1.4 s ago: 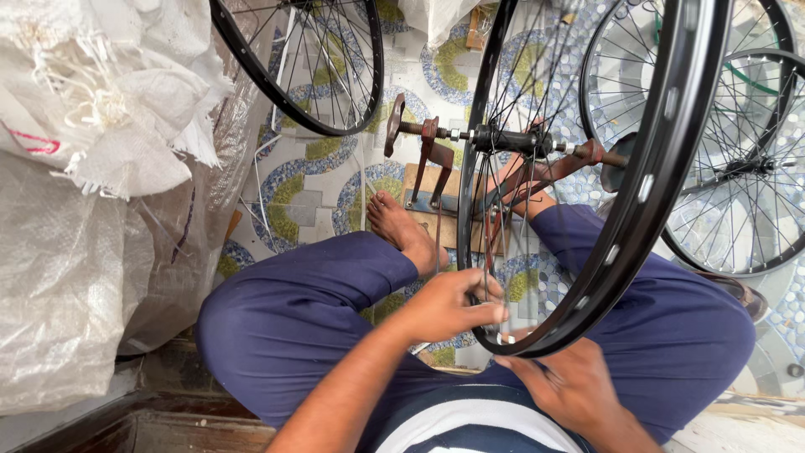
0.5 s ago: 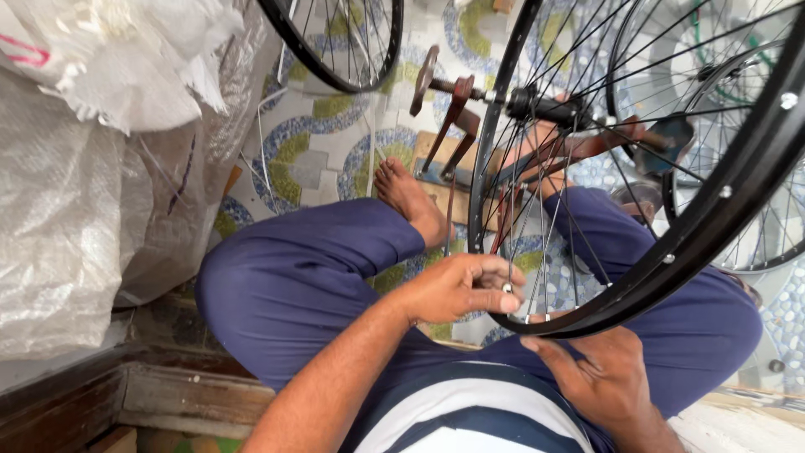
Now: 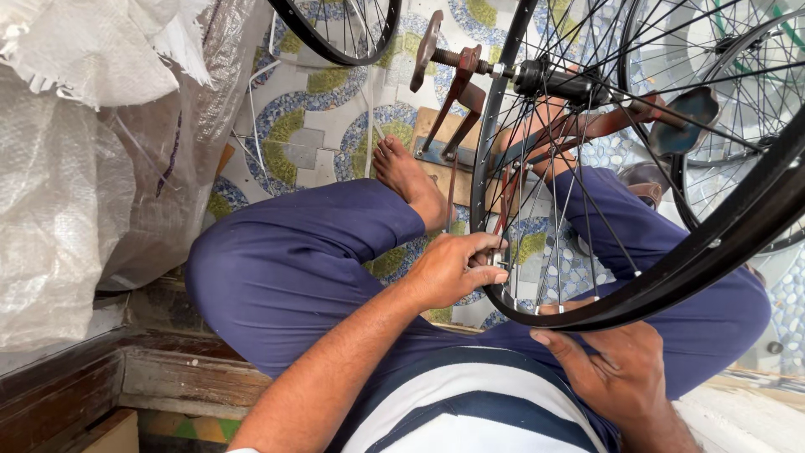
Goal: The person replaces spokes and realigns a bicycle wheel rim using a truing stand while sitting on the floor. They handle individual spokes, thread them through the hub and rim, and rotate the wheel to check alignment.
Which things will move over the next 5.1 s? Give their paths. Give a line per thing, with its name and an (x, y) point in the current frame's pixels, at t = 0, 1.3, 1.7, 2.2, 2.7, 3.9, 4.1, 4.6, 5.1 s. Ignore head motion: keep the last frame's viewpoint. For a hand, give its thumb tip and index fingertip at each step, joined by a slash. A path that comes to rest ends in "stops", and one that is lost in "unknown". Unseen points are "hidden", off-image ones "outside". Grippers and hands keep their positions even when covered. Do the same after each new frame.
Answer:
black spoked bicycle wheel: (561, 84) (573, 93) (584, 81) (559, 89) (565, 80) (561, 81) (565, 87) (562, 87) (569, 79)
small round metal spoke wrench: (496, 259) (497, 258) (543, 240) (542, 254) (512, 258) (501, 249) (506, 266) stops
left hand: (502, 279)/(500, 246) (499, 245)/(504, 220) (536, 341)/(535, 306) (486, 317)/(494, 287) (506, 335)/(501, 300) (519, 260)/(504, 236) (514, 275)/(506, 252) (523, 275)/(504, 244) (518, 292)/(508, 259)
right hand: (540, 332)/(550, 313) (494, 270)/(487, 240) (535, 249)/(550, 223) (533, 259)/(542, 242) (517, 274)/(522, 243) (511, 298)/(510, 285) (517, 323)/(527, 310) (512, 313)/(520, 306) (528, 283)/(526, 253)

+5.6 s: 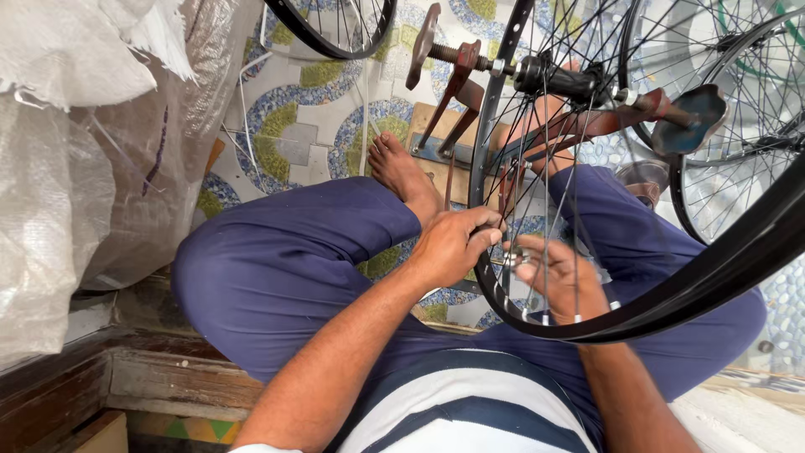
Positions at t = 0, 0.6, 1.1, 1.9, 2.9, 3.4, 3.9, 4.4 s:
small round metal spoke wrench: (513, 258) (498, 269) (525, 299) (514, 282) (495, 258) (505, 259) (511, 269) (500, 268)
left hand: (496, 235)/(495, 228) (505, 284)/(500, 260) (511, 304)/(537, 283) (521, 307)/(523, 276) (503, 234)/(500, 226) (516, 268)/(497, 245) (518, 280)/(517, 259) (501, 280)/(508, 252)
right hand: (517, 269)/(515, 239) (509, 312)/(510, 284) (539, 338)/(540, 324) (537, 301)/(536, 268) (504, 262)/(499, 240) (503, 304)/(514, 293) (518, 324)/(527, 309) (529, 329)/(537, 314)

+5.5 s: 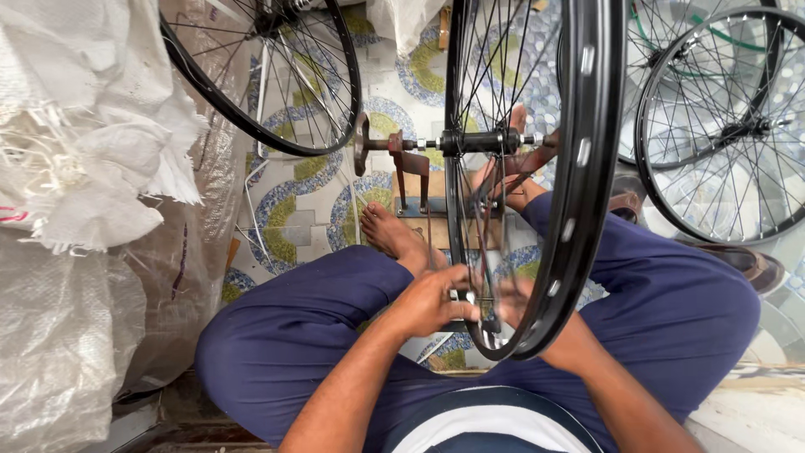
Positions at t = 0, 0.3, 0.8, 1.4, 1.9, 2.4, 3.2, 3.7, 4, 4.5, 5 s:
black spoked bicycle wheel: (485, 142) (484, 137) (481, 130) (499, 126) (492, 131) (469, 143) (467, 140) (477, 137) (475, 136) (468, 136) (479, 127)
small round metal spoke wrench: (465, 297) (466, 289) (450, 279) hidden hidden hidden (513, 257) (498, 311) (495, 308) (505, 279) (479, 290)
left hand: (480, 318)/(481, 289) (462, 289)/(457, 258) (537, 354)/(514, 321) (529, 361)/(504, 312) (526, 343)/(502, 316) (462, 356)/(462, 327) (463, 357)/(462, 324) (466, 354)/(466, 323) (465, 354)/(464, 324) (474, 363)/(465, 329) (464, 263)/(461, 254)
right hand: (496, 312)/(495, 293) (474, 303)/(469, 276) (476, 287)/(473, 279) (506, 248)/(505, 244) (512, 265)/(518, 260) (534, 255)/(546, 251) (513, 259)/(523, 249) (493, 300)/(489, 304) (496, 294)/(494, 305) (506, 287)/(501, 288) (486, 295)/(480, 271)

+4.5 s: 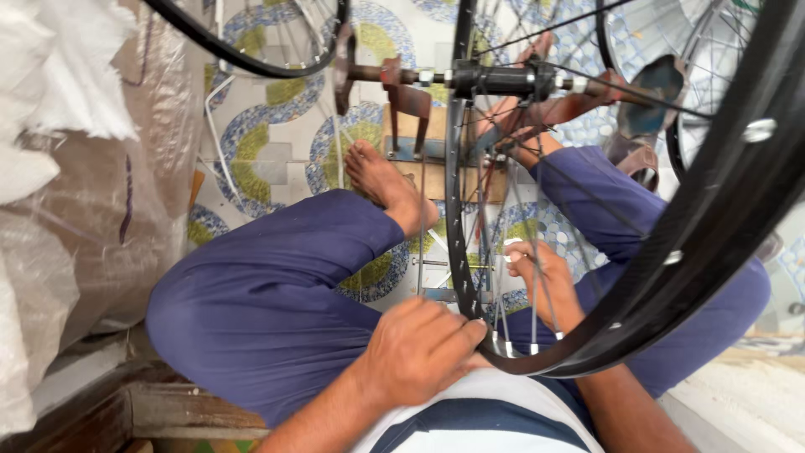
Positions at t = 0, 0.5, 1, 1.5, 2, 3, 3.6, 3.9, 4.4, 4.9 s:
black spoked bicycle wheel: (503, 81) (514, 69) (512, 67) (511, 64) (516, 61) (510, 69) (499, 80) (518, 77) (512, 72) (518, 63)
small round metal spoke wrench: (512, 249) (486, 263) (485, 258) (512, 247) (493, 250) (484, 267) (483, 285) (481, 273) (496, 257) (489, 261)
left hand: (483, 356)/(476, 320) (474, 236)/(472, 223) (477, 232)/(473, 224) (474, 230)/(469, 223) (478, 231)/(472, 227) (495, 287)/(472, 260) (498, 305)/(494, 281) (494, 275)/(471, 253) (475, 241)/(474, 232) (482, 257)/(481, 240)
right hand: (512, 258)/(506, 257) (494, 269)/(489, 241) (488, 269)/(484, 245) (505, 252)/(496, 234) (498, 248)/(490, 236) (483, 322)/(493, 307) (504, 339)/(506, 325) (504, 295)/(510, 271) (506, 262)/(501, 242) (494, 274)/(489, 256)

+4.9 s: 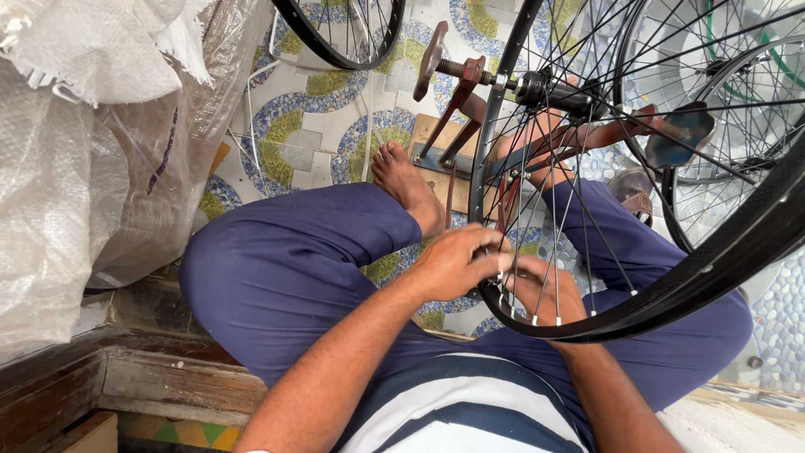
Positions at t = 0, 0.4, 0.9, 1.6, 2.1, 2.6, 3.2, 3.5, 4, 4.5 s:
black spoked bicycle wheel: (563, 96) (558, 99) (558, 99) (559, 98) (570, 105) (552, 109) (584, 101) (558, 100) stops
small round metal spoke wrench: (502, 272) (502, 265) (515, 291) (492, 268) (511, 288) (487, 265) (537, 247) (540, 259) (534, 259) (501, 264)
left hand: (506, 263)/(503, 249) (507, 268)/(493, 251) (518, 311)/(518, 289) (500, 283)/(496, 254) (526, 305)/(512, 272) (499, 279)/(493, 248) (543, 357)/(545, 325) (485, 330)/(493, 299) (485, 329)/(491, 298) (482, 237)/(476, 226)
right hand: (506, 285)/(503, 267) (506, 312)/(509, 295) (524, 342)/(529, 330) (523, 342)/(530, 325) (527, 345)/(530, 328) (501, 278)/(502, 256) (527, 255)/(534, 232) (533, 265)/(539, 247) (528, 266)/(534, 247) (507, 278)/(506, 248)

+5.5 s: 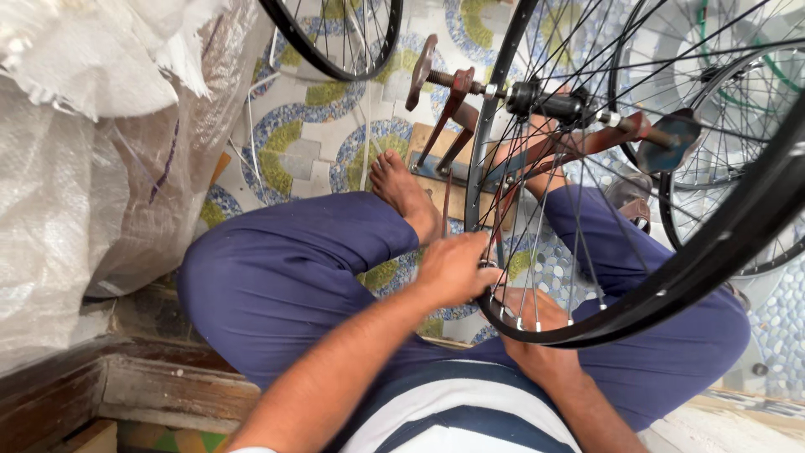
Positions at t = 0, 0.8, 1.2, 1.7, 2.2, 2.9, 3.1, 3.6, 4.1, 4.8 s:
small round metal spoke wrench: (488, 268) (476, 237) (492, 280) (511, 304) (494, 280) (476, 239) (489, 271) (495, 274) (492, 285) (481, 245)
left hand: (504, 281)/(491, 259) (489, 261)/(498, 241) (492, 294)/(500, 268) (515, 314)/(515, 283) (512, 295)/(494, 271) (493, 264)/(498, 247) (499, 285)/(497, 259) (516, 283)/(497, 263) (520, 302)/(501, 274) (498, 270)/(498, 250)
right hand: (493, 318)/(500, 298) (527, 344)/(536, 327) (531, 346)/(540, 328) (523, 357)/(526, 339) (507, 333)/(509, 320) (528, 347)/(533, 334) (534, 345)/(544, 331) (500, 324)/(511, 310) (503, 341)/(508, 326) (520, 343)/(524, 332)

